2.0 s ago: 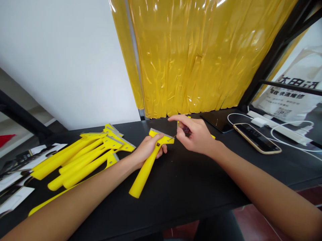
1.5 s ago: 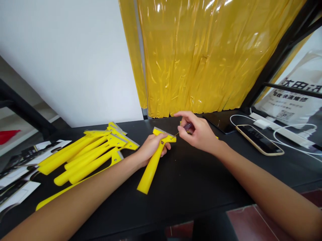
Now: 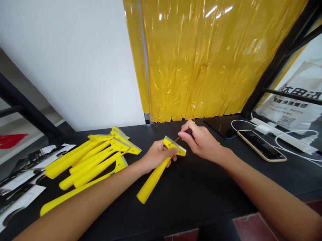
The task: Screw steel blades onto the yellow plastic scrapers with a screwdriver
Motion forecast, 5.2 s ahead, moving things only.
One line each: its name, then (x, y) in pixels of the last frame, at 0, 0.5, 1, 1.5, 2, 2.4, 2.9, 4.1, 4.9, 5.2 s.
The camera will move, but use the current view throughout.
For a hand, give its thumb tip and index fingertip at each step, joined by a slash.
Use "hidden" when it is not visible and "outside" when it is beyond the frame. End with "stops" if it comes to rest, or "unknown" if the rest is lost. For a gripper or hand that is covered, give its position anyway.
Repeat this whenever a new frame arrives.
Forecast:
right hand: (179, 135)/(183, 135) (180, 134)/(182, 132) (182, 131)/(182, 128) (181, 131)/(182, 129) (181, 133)/(180, 133) (183, 128)/(180, 129) (183, 128)/(176, 130) (182, 128)/(177, 129) (183, 125)/(178, 128) (181, 128)/(182, 126)

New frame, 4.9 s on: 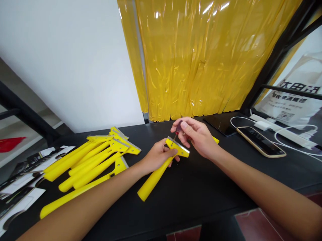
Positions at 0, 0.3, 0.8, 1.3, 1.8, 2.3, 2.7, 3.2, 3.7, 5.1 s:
yellow plastic scraper: (159, 171) (159, 172) (159, 173) (160, 174) (161, 172) (159, 169) (158, 166) (155, 168) (159, 159) (154, 159)
small red-handled screwdriver: (178, 131) (180, 130) (179, 132) (178, 132) (195, 120) (184, 135) (185, 133) (192, 126) (191, 126) (189, 142)
steel scraper blade: (179, 144) (178, 144) (177, 143) (176, 143) (177, 142) (178, 142) (179, 141) (186, 132) (188, 137) hidden
left hand: (180, 149)/(177, 147) (180, 149)/(177, 147) (179, 149)/(176, 146) (178, 150)/(176, 145) (178, 148)/(177, 148) (176, 146)/(175, 154) (177, 145)/(178, 150) (176, 146)/(174, 155) (175, 136)/(174, 140) (168, 138)/(172, 141)
right hand: (181, 123)/(176, 126) (179, 126)/(180, 125) (181, 123)/(179, 127) (182, 126)/(173, 125) (192, 116)/(187, 117) (175, 142)/(175, 144) (175, 141)/(176, 143) (185, 129)/(187, 132) (180, 124)/(177, 127) (180, 144)/(172, 146)

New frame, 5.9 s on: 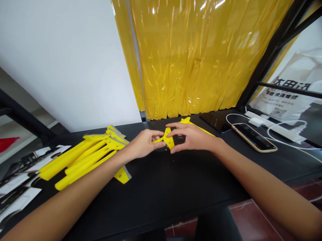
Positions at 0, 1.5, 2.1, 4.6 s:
yellow plastic scraper: (156, 141) (155, 141) (157, 136) (204, 131)
small red-handled screwdriver: (182, 137) (193, 127) (195, 126) (199, 108)
yellow plastic clamp plate: (169, 139) (185, 128) (187, 126) (188, 126)
left hand: (167, 143)/(168, 140) (161, 142)/(165, 141) (159, 137)/(166, 137) (109, 151)/(111, 142)
right hand: (173, 154)/(167, 138) (185, 137)/(182, 123) (190, 136)/(185, 125) (197, 111)/(194, 108)

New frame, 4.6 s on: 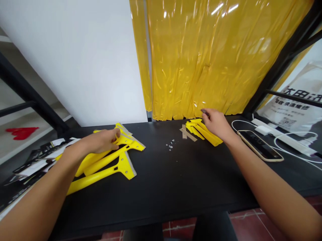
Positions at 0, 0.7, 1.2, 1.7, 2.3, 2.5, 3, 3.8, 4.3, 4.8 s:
small red-handled screwdriver: (205, 112) (190, 119) (182, 130) (181, 130) (180, 134) (180, 134) (180, 134) (176, 139) (181, 138) (181, 138)
yellow plastic scraper: (98, 151) (146, 155) (152, 162) (151, 163) (149, 162) (148, 162) (146, 163) (142, 161) (143, 163) (145, 164)
left hand: (117, 146)/(119, 138) (163, 136)/(157, 138) (166, 142)/(159, 150) (167, 145)/(160, 152) (166, 145)/(158, 152) (166, 146)/(159, 153) (164, 145)/(158, 151) (163, 145)/(156, 152) (165, 144)/(158, 154) (165, 141)/(158, 152)
right hand: (203, 115)/(200, 111) (196, 115)/(196, 116) (183, 129)/(183, 130) (180, 128)/(182, 130) (180, 133)/(180, 134) (180, 134)/(180, 135) (178, 131)/(181, 131) (176, 142)/(177, 142) (177, 140)/(173, 132) (178, 136)/(174, 133)

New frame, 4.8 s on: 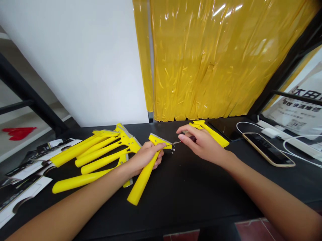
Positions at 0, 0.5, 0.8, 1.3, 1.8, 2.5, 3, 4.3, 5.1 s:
small red-handled screwdriver: (185, 140) (186, 139) (186, 139) (187, 138) (187, 140) (187, 138) (187, 139) (182, 138) (181, 147)
left hand: (167, 143)/(160, 155) (168, 143)/(161, 154) (167, 141)/(161, 153) (167, 142)/(162, 157) (169, 145)/(163, 160) (169, 145)/(163, 159) (169, 145)/(164, 159) (167, 144)/(166, 154) (174, 151)/(174, 162)
right hand: (181, 138)/(177, 135) (182, 141)/(175, 131) (182, 139)/(176, 131) (184, 139)/(177, 132) (183, 140)/(178, 134) (182, 140)/(177, 132) (183, 138)/(178, 133) (180, 139)/(180, 141) (176, 155)/(178, 148)

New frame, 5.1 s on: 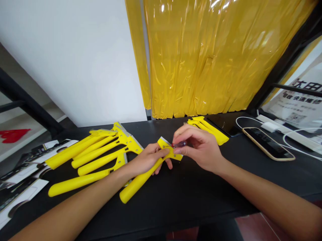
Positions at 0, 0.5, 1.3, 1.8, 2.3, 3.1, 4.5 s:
small red-handled screwdriver: (180, 145) (185, 148) (183, 137) (190, 163) (184, 140) (178, 138) (184, 135)
yellow plastic scraper: (146, 173) (144, 175) (149, 181) (148, 188) (149, 184) (150, 181) (149, 177)
left hand: (172, 149)/(173, 160) (173, 155)/(177, 167) (175, 154)/(179, 162) (180, 174)/(185, 188) (179, 157)/(182, 161) (172, 148)/(173, 147) (172, 148)/(170, 149)
right hand: (174, 154)/(176, 146) (182, 159)/(180, 158) (184, 136)/(179, 138) (193, 175)/(187, 178) (191, 133)/(181, 144) (182, 142)/(173, 141) (182, 134)/(177, 135)

